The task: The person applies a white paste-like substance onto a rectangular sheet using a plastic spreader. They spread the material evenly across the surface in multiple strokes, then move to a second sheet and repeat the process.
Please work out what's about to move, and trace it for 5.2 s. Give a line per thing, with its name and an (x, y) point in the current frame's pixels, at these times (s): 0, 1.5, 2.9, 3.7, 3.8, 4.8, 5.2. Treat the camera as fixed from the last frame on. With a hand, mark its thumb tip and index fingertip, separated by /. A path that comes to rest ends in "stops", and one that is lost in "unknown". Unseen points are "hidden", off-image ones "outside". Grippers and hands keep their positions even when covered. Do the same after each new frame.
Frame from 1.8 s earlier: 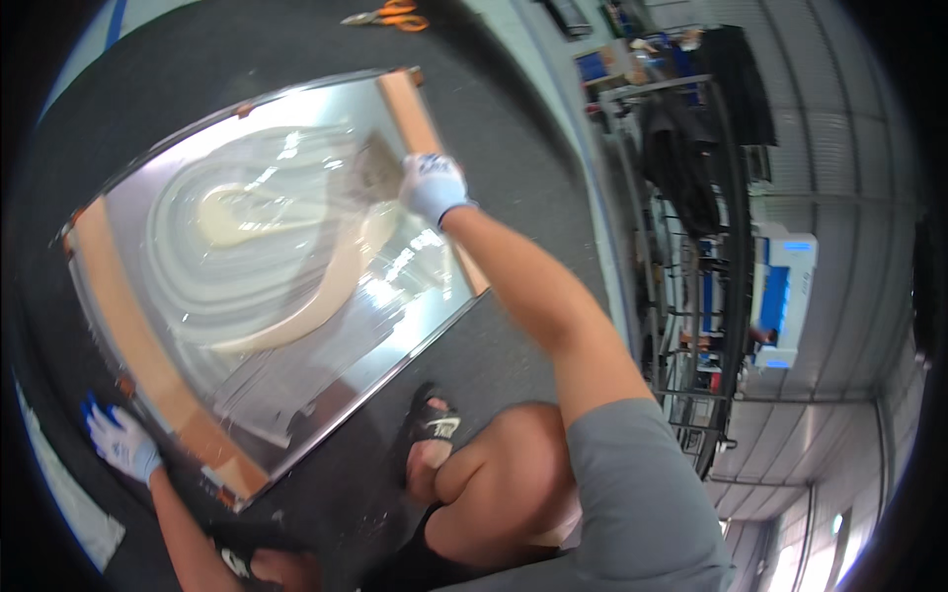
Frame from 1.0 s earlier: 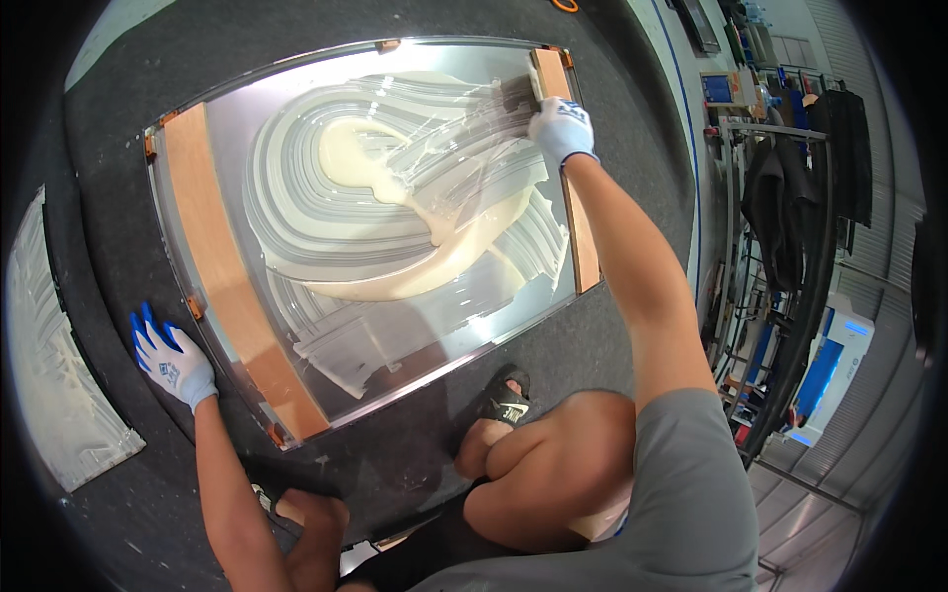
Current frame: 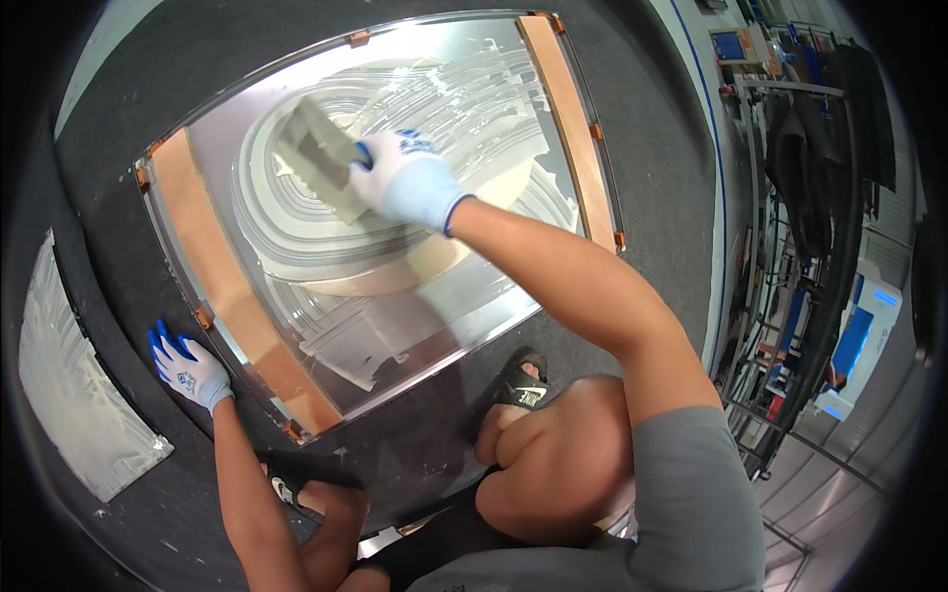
flat rectangular plastic spreader: (323, 155) (553, 166) (425, 123) (439, 61) (453, 28) (450, 122) (526, 173)
right hand: (367, 164)/(375, 166) (557, 200)/(561, 201) (477, 136)/(480, 136) (495, 66)/(480, 57) (502, 38)/(491, 27) (505, 135)/(479, 118) (550, 193)/(547, 196)

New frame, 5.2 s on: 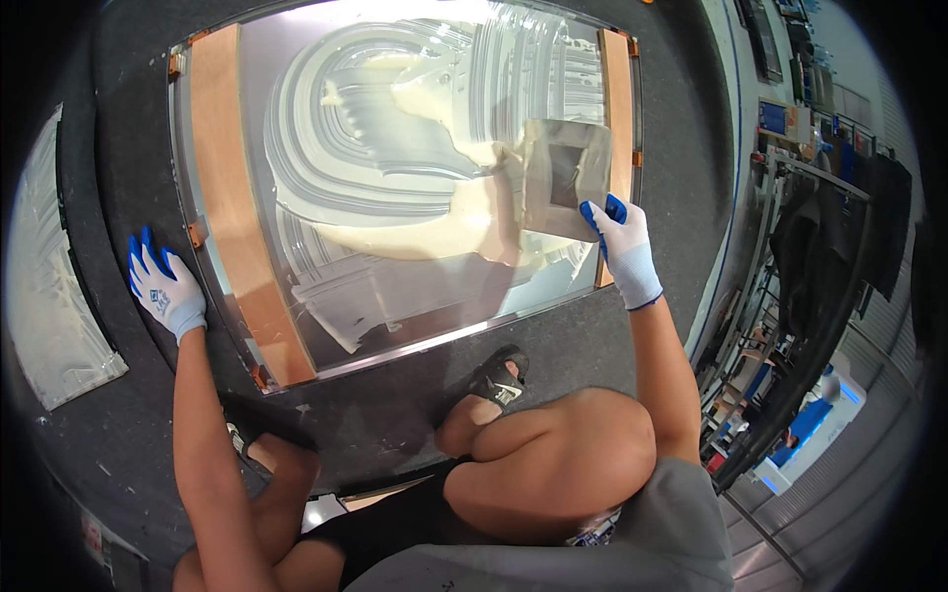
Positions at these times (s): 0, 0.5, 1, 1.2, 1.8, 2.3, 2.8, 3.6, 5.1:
flat rectangular plastic spreader: (566, 178) (557, 278) (439, 100) (414, 52) (431, 41) (356, 31) (349, 247) (353, 315) (555, 243)
left hand: (165, 250)/(143, 226) (147, 226)/(135, 191) (162, 153)/(146, 122) (160, 157)/(145, 125) (161, 160)/(146, 127) (161, 156)/(146, 126) (161, 171)/(145, 141) (128, 190)/(129, 150) (134, 230)/(124, 207)
right hand: (584, 204)/(579, 206) (548, 290)/(549, 291) (444, 87)/(446, 102) (423, 59)/(430, 72) (466, 64)/(476, 62) (384, 73)/(380, 50) (404, 252)/(382, 232) (404, 335)/(384, 314) (593, 250)/(596, 243)

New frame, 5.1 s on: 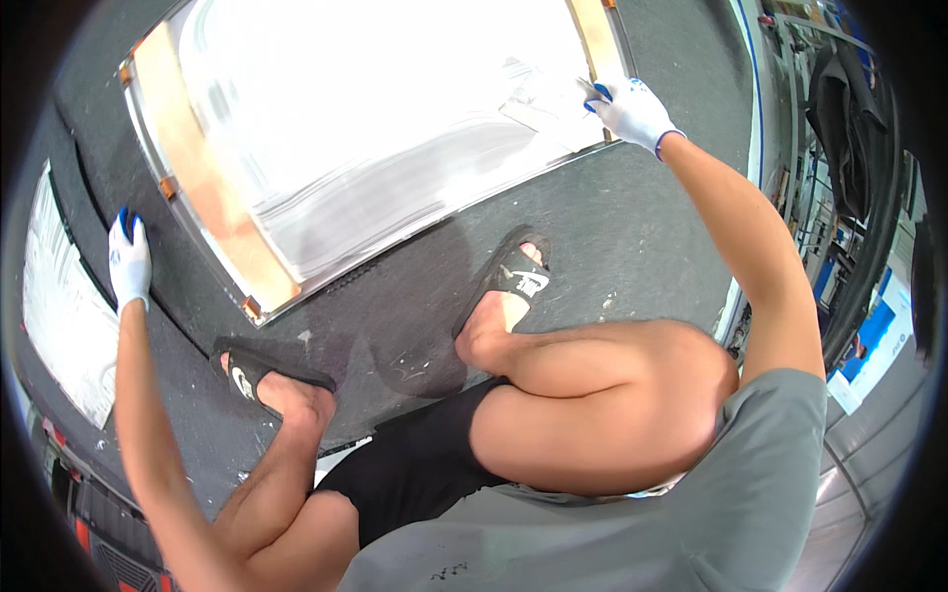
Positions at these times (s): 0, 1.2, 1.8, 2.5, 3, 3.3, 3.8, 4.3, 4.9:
flat rectangular plastic spreader: (548, 107) (604, 81) (520, 121) (572, 127) (562, 109) (562, 133) (476, 60) outside (467, 83)
left hand: (133, 221)/(122, 208) (149, 230)/(131, 214) (144, 227)/(127, 214) (143, 227)/(126, 213) (134, 229)/(120, 215) (136, 227)/(121, 213) (145, 227)/(127, 213) (153, 226)/(133, 212) (153, 231)/(132, 216)
right hand: (592, 103)/(597, 99) (626, 104)/(631, 99) (553, 160)/(556, 158) (626, 127)/(619, 122) (612, 104)/(604, 94) (607, 117)/(600, 110) (536, 39)/(518, 33) outside (517, 109)/(495, 87)

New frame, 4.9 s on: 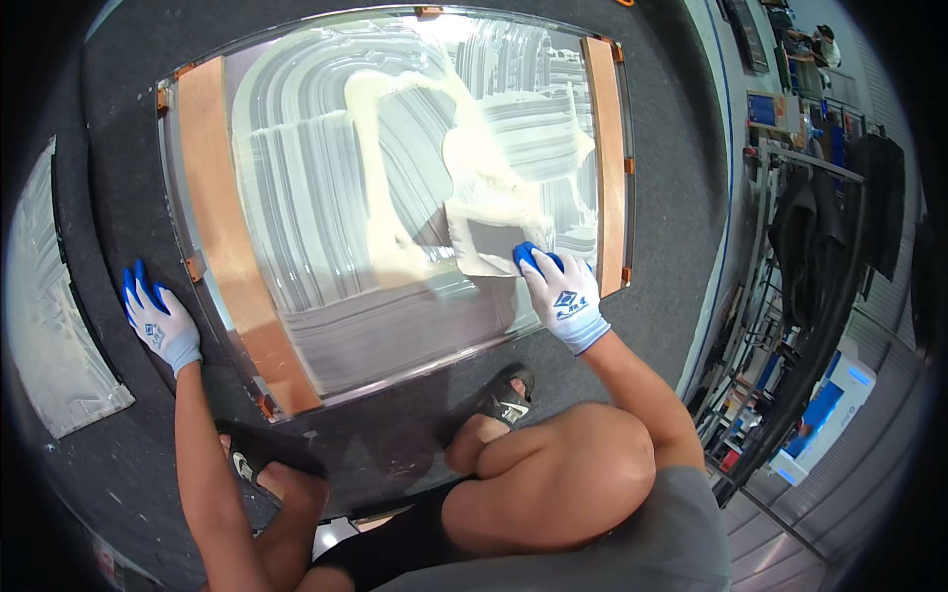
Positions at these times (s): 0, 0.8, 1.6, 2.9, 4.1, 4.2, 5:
flat rectangular plastic spreader: (499, 240) (536, 39) (584, 65) (417, 81) (332, 93) (290, 49) (273, 79)
right hand: (537, 274)/(523, 251) (584, 61)/(575, 48) (609, 91)/(607, 92) (485, 101)/(468, 84) (416, 112)/(388, 89) (356, 59)/(335, 44) (290, 83)/(302, 85)

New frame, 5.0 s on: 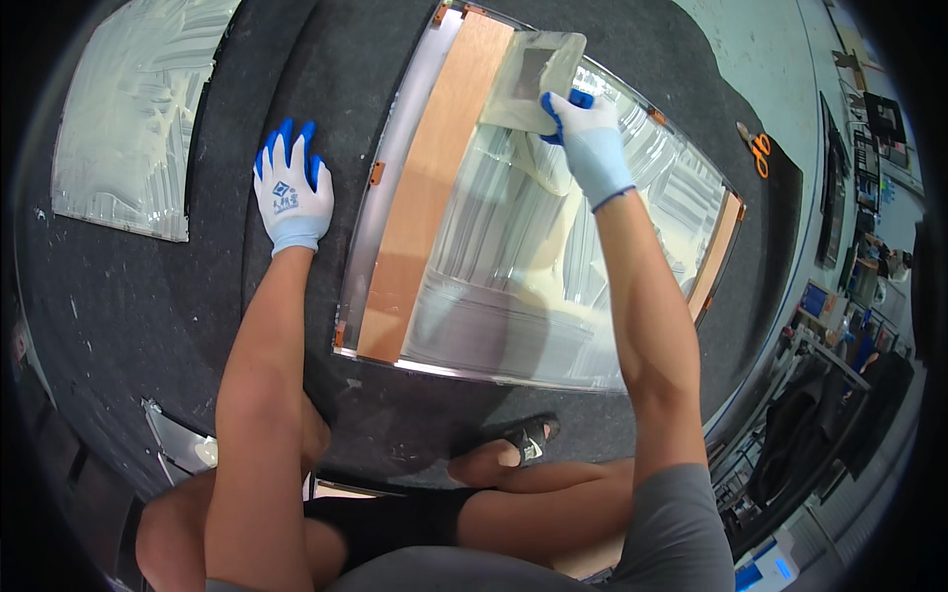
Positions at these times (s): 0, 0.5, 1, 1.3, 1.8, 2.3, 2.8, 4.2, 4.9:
flat rectangular plastic spreader: (536, 81) (546, 137) (676, 229) (594, 187) (493, 170) (494, 175) (485, 50) (378, 335) (401, 343)
left hand: (317, 160)/(306, 124) (318, 157)/(309, 121) (317, 143)/(309, 110) (262, 218)/(270, 178) (287, 232)/(287, 197) (281, 236)/(277, 205) (281, 217)/(281, 191) (288, 163)/(287, 139) (268, 182)/(264, 157)
right hand: (552, 97)/(551, 102) (559, 160)/(559, 166) (676, 247)/(672, 254) (607, 208)/(611, 211) (499, 195)/(501, 192) (506, 201)/(510, 197) (515, 93)/(515, 77) (427, 349)/(425, 341) (449, 347)/(447, 336)

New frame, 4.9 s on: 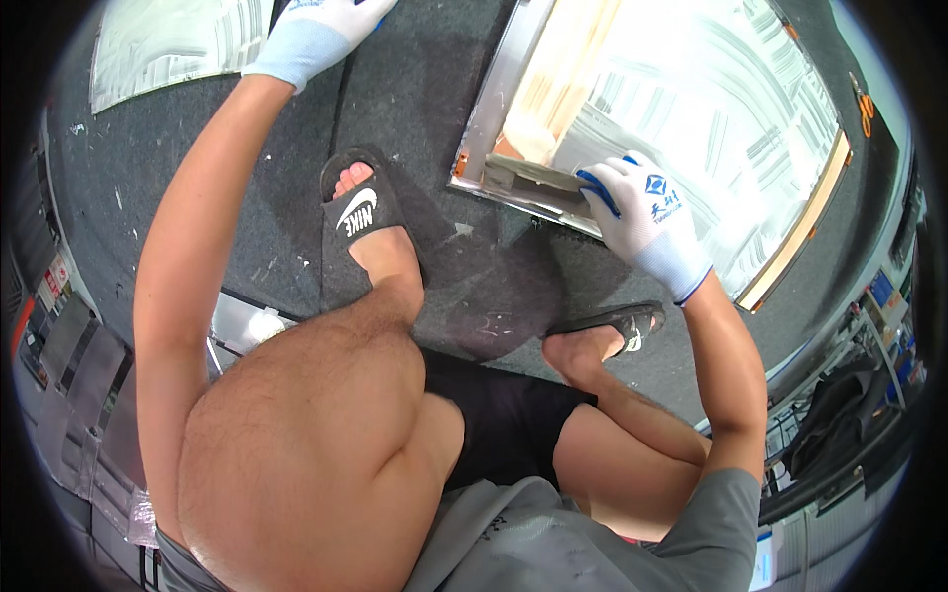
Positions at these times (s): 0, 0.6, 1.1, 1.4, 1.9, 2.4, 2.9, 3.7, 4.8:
flat rectangular plastic spreader: (536, 179) (567, 126) (537, 166) (530, 175) (564, 107) outside outside outside outside
left hand: outside outside (384, 14)/outside (379, 17)/outside (394, 8)/outside outside outside outside unknown
right hand: (594, 190)/(591, 178) (617, 159)/(615, 145) (598, 178)/(595, 162) (590, 187)/(586, 172) (622, 111)/(620, 105) outside outside outside outside

